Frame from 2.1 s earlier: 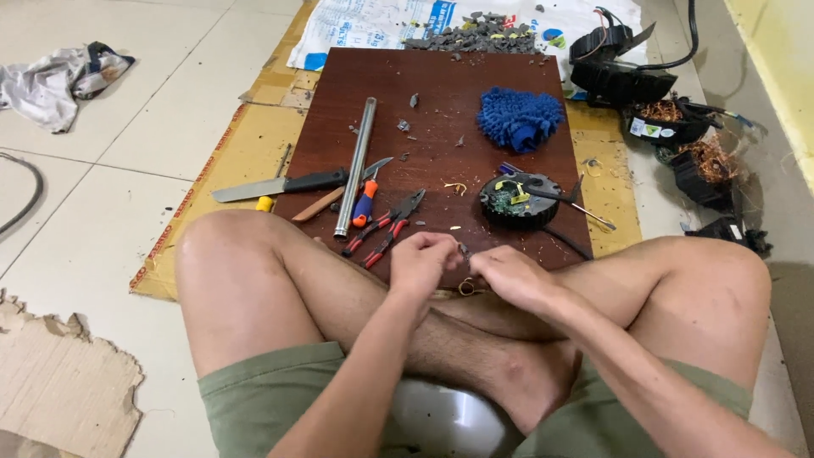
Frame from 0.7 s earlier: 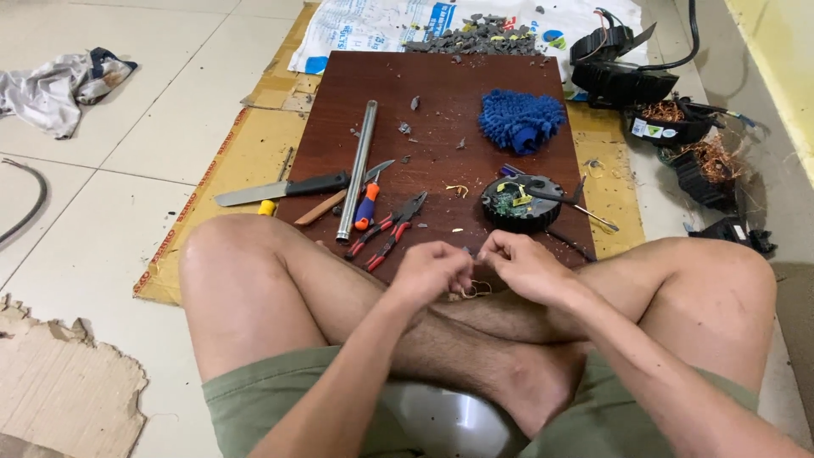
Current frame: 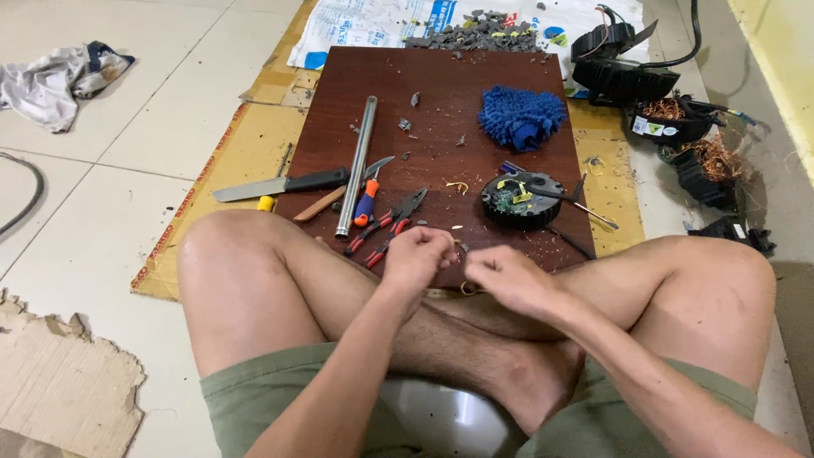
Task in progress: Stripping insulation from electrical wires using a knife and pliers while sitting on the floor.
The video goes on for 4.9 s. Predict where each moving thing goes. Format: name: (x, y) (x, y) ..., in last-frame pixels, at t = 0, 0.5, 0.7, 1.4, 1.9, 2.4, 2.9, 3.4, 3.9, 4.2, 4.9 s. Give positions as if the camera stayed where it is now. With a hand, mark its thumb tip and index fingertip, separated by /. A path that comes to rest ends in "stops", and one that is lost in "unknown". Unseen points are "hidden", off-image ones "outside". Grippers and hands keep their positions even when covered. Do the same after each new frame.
small gray coil core: (458, 243) (473, 260) (459, 241) (475, 266) (477, 274) (470, 266) (472, 265) (460, 250) (461, 250) (465, 255) (458, 255)
left hand: (447, 246)/(452, 244) (467, 260)/(469, 258) (453, 242)/(452, 239) (470, 272)/(470, 268) (469, 281)/(473, 276) (468, 277)/(466, 274) (461, 271)/(463, 268) (453, 248)/(449, 246) (453, 247)/(451, 244) (463, 263)/(464, 261) (453, 250)/(448, 248)
right hand: (474, 271)/(464, 277) (497, 236)/(491, 249) (484, 262)/(486, 226) (488, 258)/(484, 272) (502, 250)/(499, 268) (501, 255)/(495, 255) (477, 273)/(474, 287) (476, 264)/(465, 256) (484, 272)/(479, 267) (503, 227)/(495, 239) (461, 268)/(462, 278)

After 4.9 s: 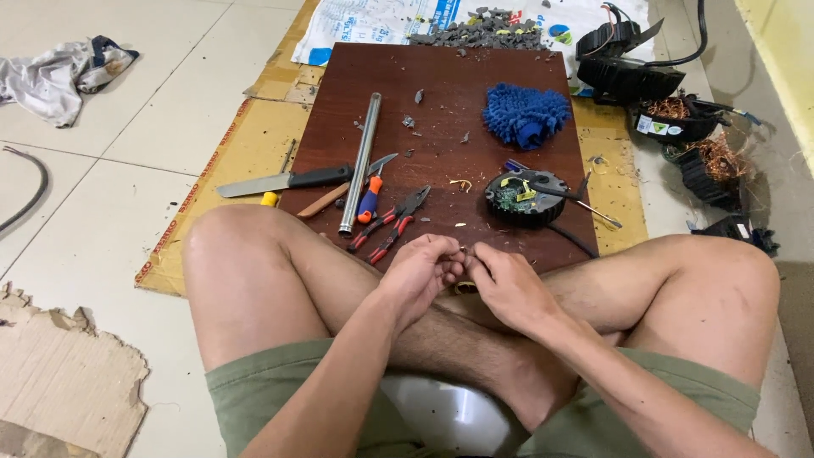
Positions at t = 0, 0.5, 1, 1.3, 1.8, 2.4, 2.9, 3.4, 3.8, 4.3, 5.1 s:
small gray coil core: (464, 252) (476, 258) (476, 261) (470, 250) (480, 263) (452, 230) (455, 232) (461, 247) (460, 242) (465, 250) (467, 246)
curled yellow insulation strip: (466, 285) (475, 287) (473, 285) (477, 282) (484, 278) (484, 277) (484, 277) (465, 279) (468, 285) (473, 285) (478, 286)
left hand: (459, 247)/(455, 244) (472, 257)/(471, 259) (470, 261)/(471, 261) (464, 245)/(461, 244) (479, 263)/(478, 265) (444, 228)/(439, 225) (447, 231)/(446, 226) (457, 251)/(459, 249) (452, 236)/(450, 234) (461, 254)/(460, 252) (457, 243)/(459, 241)
right hand: (468, 264)/(468, 275) (493, 254)/(489, 266) (512, 228)/(506, 241) (479, 266)/(464, 228) (498, 242)/(494, 257) (480, 267)/(479, 280) (496, 257)/(498, 267) (478, 245)/(476, 259) (479, 249)/(479, 264) (486, 235)/(480, 247) (508, 238)/(508, 234)

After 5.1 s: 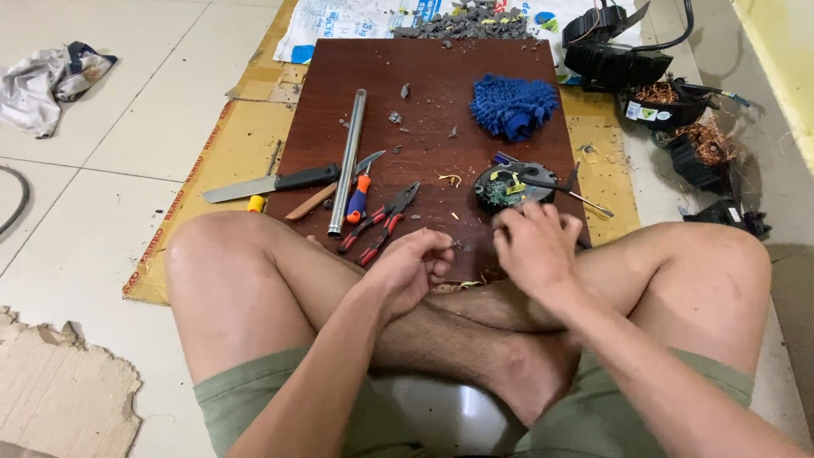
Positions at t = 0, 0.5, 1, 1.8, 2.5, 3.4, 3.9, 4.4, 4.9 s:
small gray coil core: (458, 244) (450, 236) (466, 248) (456, 240) (450, 236) (469, 252) (464, 256) (442, 230) (451, 233)
curled yellow insulation strip: (469, 284) (468, 284) (467, 282) (472, 280) (469, 286) (472, 285) (508, 265) (505, 260) (502, 256)
left hand: (447, 241)/(450, 239) (440, 233)/(441, 228) (460, 248)/(463, 248) (449, 243)/(451, 240) (447, 237)/(444, 238) (465, 250)/(466, 252) (458, 257)/(461, 254) (436, 231)/(440, 227) (436, 238)/(434, 244)
right hand: (499, 234)/(499, 230) (458, 241)/(461, 252) (478, 237)/(477, 249) (475, 236)/(474, 248) (459, 238)/(453, 249) (489, 257)/(490, 269) (525, 181)/(514, 192) (498, 260)/(512, 237) (517, 206)/(510, 247)

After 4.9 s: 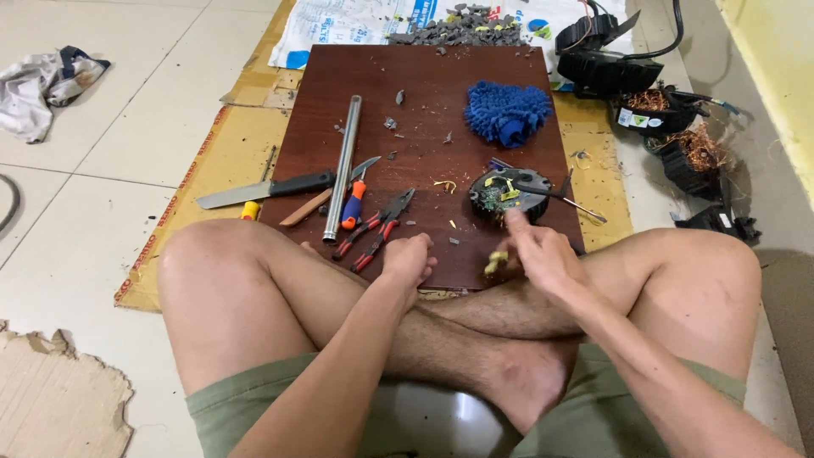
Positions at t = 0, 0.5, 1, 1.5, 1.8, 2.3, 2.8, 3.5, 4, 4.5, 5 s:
small gray coil core: (445, 239) (454, 241) (426, 245) stops
thin copper wire bundle: (499, 223) (510, 225) (495, 229) (509, 233) (507, 251) (443, 269) (449, 278) (440, 275) hidden hidden hidden
curled yellow insulation strip: (496, 262) (530, 239) (493, 267) (393, 213) (438, 206) stops
left hand: (430, 244)/(428, 250) (455, 252)/(448, 243) (483, 277)/(473, 269) (379, 223)/(384, 218) (445, 208)/(465, 244) (429, 237)/(451, 254) (418, 230)/(436, 259) (422, 227)/(434, 255) (456, 258)/(486, 263) (475, 237)/(505, 265) (433, 260)/(435, 248)
right hand: (510, 213)/(503, 253) (574, 194)/(577, 226) (523, 223)/(535, 262) (574, 201)/(566, 248) (506, 232)/(528, 249) (447, 278)/(435, 268) (467, 272)/(442, 240) (415, 291)/(413, 246) (459, 263)/(435, 251) (513, 229)/(515, 242) (698, 171)/(693, 165)

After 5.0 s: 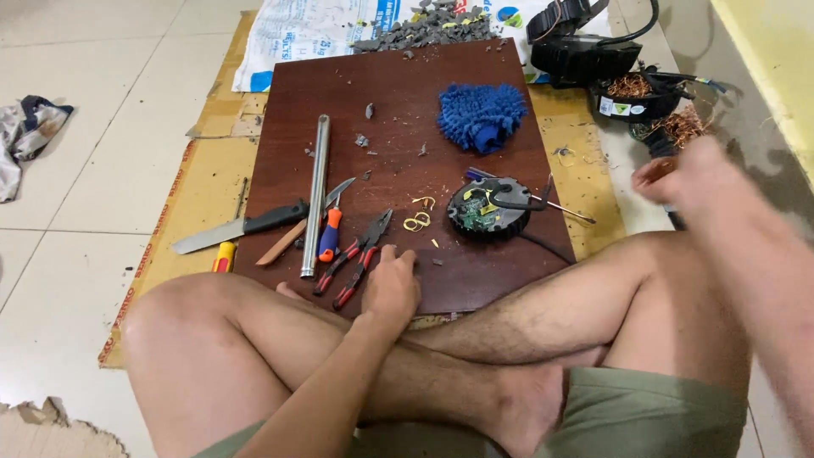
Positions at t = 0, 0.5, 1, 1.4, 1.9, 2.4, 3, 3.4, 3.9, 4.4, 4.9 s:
small gray coil core: (404, 267) (407, 268) (432, 270) (436, 287) (436, 288) (440, 294) (439, 289) (441, 291) (441, 292) (440, 286) (449, 277)
left hand: (410, 281)/(412, 267) (414, 274)/(416, 269) (431, 290)/(437, 275) (435, 288)/(422, 275) (435, 292)/(436, 281) (436, 292)/(438, 280) (446, 301)/(443, 281) (441, 298)/(444, 284) (441, 297)/(447, 287) (440, 294)/(441, 278) (424, 282)/(429, 271)
right hand: (681, 157)/(675, 150) (746, 137)/(740, 130) (434, 279)/(429, 275) (438, 302)/(427, 288) (435, 304)/(432, 299) (450, 300)/(441, 306) (442, 288)/(444, 304) (443, 296)/(448, 291) (440, 299)/(449, 293) (438, 301)/(432, 291) (454, 278)/(457, 275)

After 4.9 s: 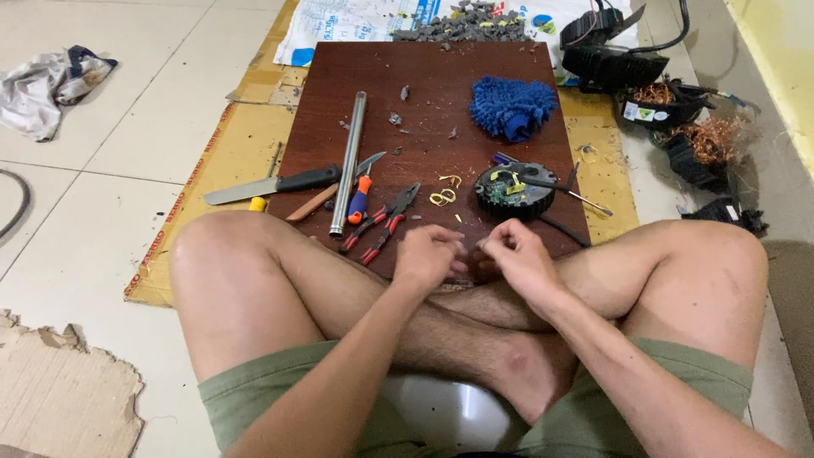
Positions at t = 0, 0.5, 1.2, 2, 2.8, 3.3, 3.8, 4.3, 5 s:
wooden-handled knife: (333, 190) (346, 184) (345, 202) (448, 308) (445, 311) (444, 309) (446, 311) (447, 311) (443, 300)
small gray coil core: (481, 246) (486, 242) (499, 230) (497, 236) (497, 234) (492, 238) (496, 235) (495, 236) (487, 241)
left hand: (455, 249)/(460, 241) (337, 189)/(326, 194) (350, 202)/(345, 200) (463, 269)/(467, 279) (469, 269)/(471, 291) (464, 267)/(470, 288) (469, 272)/(473, 294) (468, 273)/(473, 293) (462, 252)/(465, 274)
right hand: (485, 247)/(487, 245) (495, 242)/(489, 232) (503, 229)/(498, 218) (502, 231)/(497, 222) (501, 230)/(497, 222) (496, 237)/(490, 229) (499, 231)/(497, 228) (498, 234)/(496, 230) (493, 239)/(483, 230)

